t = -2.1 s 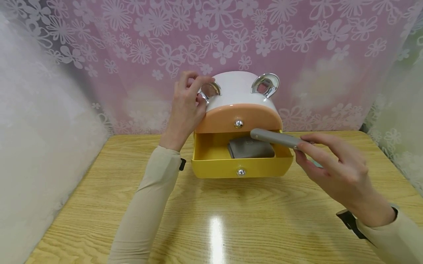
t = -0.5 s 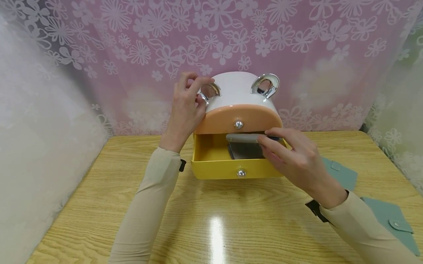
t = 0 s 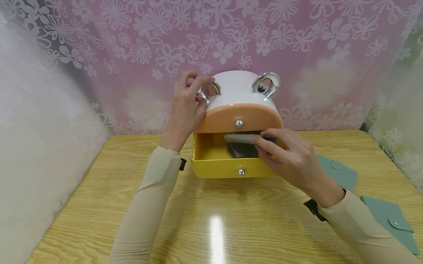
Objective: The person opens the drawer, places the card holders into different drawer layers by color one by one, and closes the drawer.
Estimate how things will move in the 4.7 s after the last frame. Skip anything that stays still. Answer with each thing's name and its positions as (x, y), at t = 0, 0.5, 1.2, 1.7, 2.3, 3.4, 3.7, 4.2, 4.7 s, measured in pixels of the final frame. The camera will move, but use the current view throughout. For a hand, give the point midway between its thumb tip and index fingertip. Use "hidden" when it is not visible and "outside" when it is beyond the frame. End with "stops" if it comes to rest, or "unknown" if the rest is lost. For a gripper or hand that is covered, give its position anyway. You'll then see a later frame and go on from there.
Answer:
right hand: (259, 144) (260, 148) (257, 160) (249, 170) (244, 178) (246, 172) (246, 170) (246, 168) (246, 164)

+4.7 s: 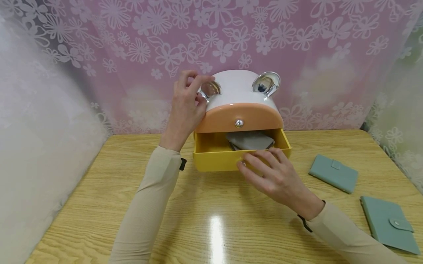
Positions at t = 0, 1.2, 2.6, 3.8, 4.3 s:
yellow drawer: (242, 154) (240, 148) (239, 143) stops
right hand: (246, 164) (242, 155) (241, 148) (241, 144) (243, 143)

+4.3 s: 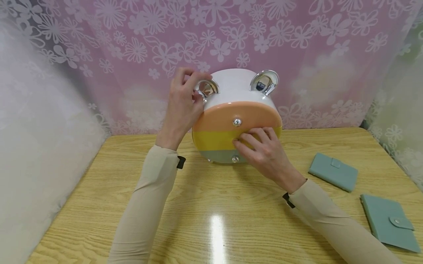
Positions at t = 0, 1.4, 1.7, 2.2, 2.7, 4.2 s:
right hand: (241, 143) (238, 162) (237, 164) (236, 165) (238, 165) (237, 161)

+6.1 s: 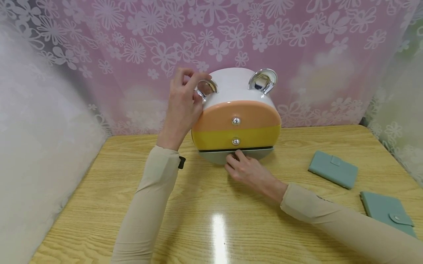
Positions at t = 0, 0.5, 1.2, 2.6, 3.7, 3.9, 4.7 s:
green drawer: (236, 156) (236, 156) (236, 158) (236, 161) (237, 164) stops
right hand: (238, 162) (238, 162) (239, 165) (239, 172) (240, 179) (240, 180) (239, 183)

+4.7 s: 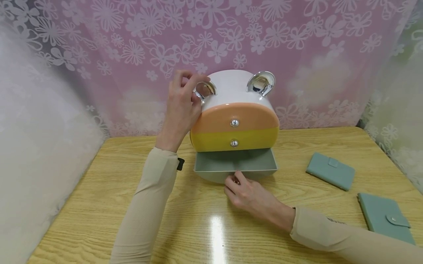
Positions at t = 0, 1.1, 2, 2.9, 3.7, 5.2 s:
right hand: (238, 185) (238, 189) (238, 189) (247, 182) (276, 171) (325, 166)

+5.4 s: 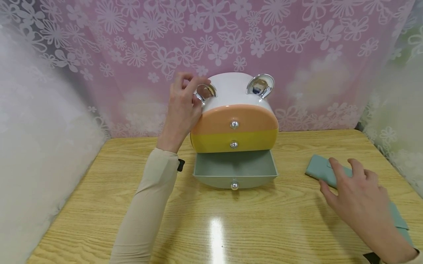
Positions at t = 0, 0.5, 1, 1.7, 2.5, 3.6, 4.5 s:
green card holder with metal snap: (397, 222) hidden hidden (351, 200) (355, 204) (348, 193) (330, 166)
right hand: (328, 172) (349, 182) (347, 182) (342, 192) (347, 194) (342, 186) (325, 167)

